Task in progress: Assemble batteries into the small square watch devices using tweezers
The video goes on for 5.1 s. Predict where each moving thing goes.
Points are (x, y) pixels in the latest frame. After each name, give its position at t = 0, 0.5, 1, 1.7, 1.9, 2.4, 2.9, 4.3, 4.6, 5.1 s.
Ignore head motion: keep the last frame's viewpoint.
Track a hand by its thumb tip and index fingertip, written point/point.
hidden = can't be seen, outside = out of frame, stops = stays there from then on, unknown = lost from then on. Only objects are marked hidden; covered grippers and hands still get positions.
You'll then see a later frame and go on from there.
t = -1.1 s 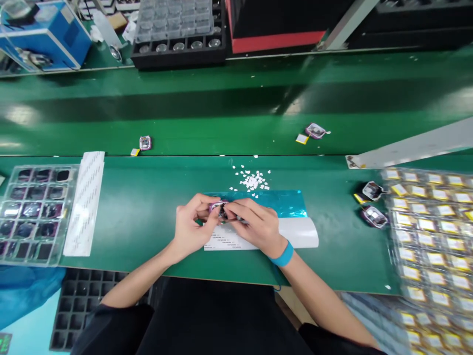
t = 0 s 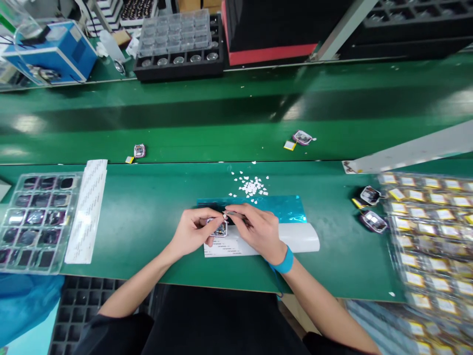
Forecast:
pink square watch case with battery: (219, 227) (216, 223) (217, 220) (216, 219) (217, 220) (217, 223) (229, 256) (234, 254) stops
metal tweezers: (234, 221) (234, 223) (231, 227) (226, 234) (225, 235) (240, 220) (280, 245) (277, 247) (276, 251) (277, 251)
left hand: (229, 220)/(226, 225) (224, 214)/(225, 221) (224, 212)/(224, 215) (220, 217)/(216, 216) (219, 219)/(215, 219) (220, 222)/(216, 225) (233, 256)/(234, 253) (247, 272)/(244, 241) (238, 267)/(242, 242) (239, 266)/(245, 243)
right hand: (231, 210)/(224, 210) (234, 213)/(220, 210) (251, 202)/(237, 181) (237, 219)/(216, 211) (237, 219)/(218, 211) (224, 216)/(219, 213) (269, 234)/(250, 248) (265, 239)/(246, 246) (258, 244)/(242, 252) (259, 245)/(243, 250)

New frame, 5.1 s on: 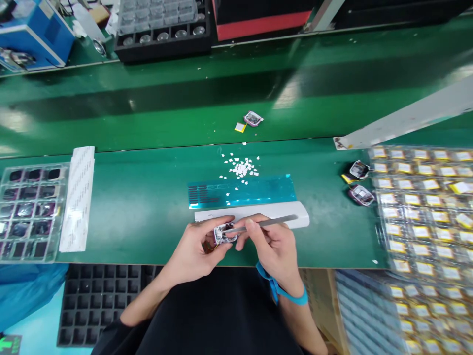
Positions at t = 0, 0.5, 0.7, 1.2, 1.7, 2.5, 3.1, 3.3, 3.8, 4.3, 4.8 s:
pink square watch case with battery: (225, 233) (224, 233) (223, 232) (206, 222) (206, 206) (209, 215) (208, 211) (174, 166) (193, 176) (181, 169) (184, 171)
metal tweezers: (262, 224) (260, 224) (260, 225) (257, 217) (239, 204) (239, 197) (242, 187) (255, 188) (242, 211) (232, 225) (226, 229)
left hand: (229, 243)/(234, 221) (228, 242)/(233, 221) (228, 241)/(233, 220) (205, 221)/(214, 215) (203, 209)/(214, 205) (205, 212)/(217, 209) (206, 212)/(217, 212) (185, 173)/(188, 174) (204, 180)/(201, 190) (200, 183)/(189, 190) (202, 186)/(191, 193)
right hand: (245, 220)/(230, 227) (243, 220)/(229, 233) (243, 220)/(229, 226) (243, 215)/(229, 211) (226, 203)/(215, 202) (226, 195)/(213, 193) (229, 183)/(215, 179) (239, 179)/(225, 174) (230, 200)/(213, 194) (218, 209)/(204, 211) (215, 213)/(206, 208)

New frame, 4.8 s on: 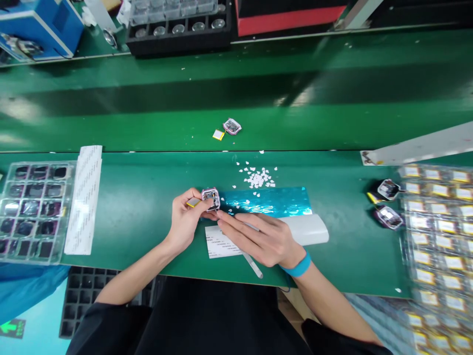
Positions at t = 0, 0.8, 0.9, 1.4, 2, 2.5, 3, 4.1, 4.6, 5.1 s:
pink square watch case with battery: (211, 199) (211, 199) (209, 199) (150, 136) stops
pink square watch case with battery: (232, 126) (232, 126) (232, 126) (232, 126) (230, 133) (312, 269) (243, 231) (248, 219) (239, 227) (230, 218)
metal tweezers: (242, 249) (251, 237) (252, 237) (264, 242) (276, 240) hidden hidden (251, 220) (248, 228) (254, 198)
left hand: (216, 199)/(204, 205) (219, 197)/(210, 192) (218, 195)/(210, 188) (154, 155)/(150, 149) (223, 119)/(216, 123) (244, 205)/(233, 201) (231, 205)/(231, 197) (236, 207)/(232, 199) (236, 210)/(235, 211) (225, 204)/(230, 199)
right hand: (230, 230)/(220, 224) (236, 221)/(228, 211) (236, 220)/(228, 210) (246, 221)/(234, 214) (258, 227)/(245, 217) (248, 212)/(242, 201) (247, 210)/(231, 204) (246, 207)/(237, 209) (251, 209)/(232, 207) (273, 191)/(255, 173)

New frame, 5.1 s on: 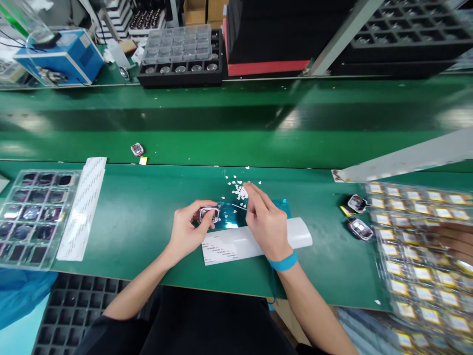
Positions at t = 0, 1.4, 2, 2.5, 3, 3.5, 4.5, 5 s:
pink square watch case with battery: (209, 215) (212, 217) (222, 229) (231, 269) (220, 264) (218, 261) (220, 257) (225, 263)
metal tweezers: (239, 207) hidden (245, 216) (262, 250) (259, 247) (259, 245) (275, 251) (266, 252)
left hand: (213, 212)/(218, 207) (217, 216)/(223, 205) (226, 225)/(233, 209) (230, 269)/(236, 265) (216, 261)/(225, 256) (216, 260)/(223, 255) (228, 258)/(229, 239) (233, 269)/(235, 245)
right hand: (256, 202)/(241, 186) (235, 220)/(216, 207) (223, 216)/(228, 223) (275, 239)/(253, 251) (249, 241)/(240, 243) (251, 238)/(242, 242) (277, 243)/(256, 246) (262, 242)/(246, 251)

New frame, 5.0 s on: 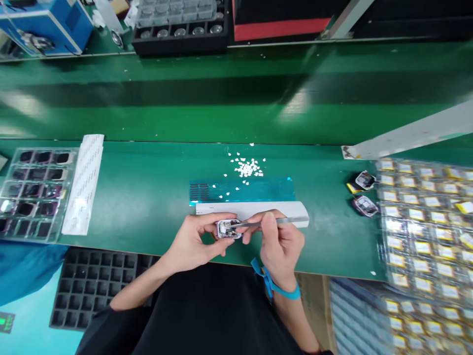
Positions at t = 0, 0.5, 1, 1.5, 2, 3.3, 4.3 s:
pink square watch case with battery: (227, 229) (228, 229) (220, 222) (211, 213) (216, 214) (190, 168) (201, 172)
metal tweezers: (269, 222) (269, 222) (268, 223) (244, 206) (249, 191) (227, 208) (232, 201)
left hand: (234, 240)/(237, 218) (234, 241)/(237, 219) (219, 219)/(228, 213) (205, 212)/(213, 212) (207, 217)/(219, 218) (196, 170)/(184, 174) (207, 174)/(198, 165)
right hand: (265, 212)/(248, 222) (263, 214)/(246, 222) (254, 215)/(239, 213) (232, 205)/(221, 201) (244, 187)/(226, 179) (220, 198)/(207, 196) (225, 195)/(212, 180)

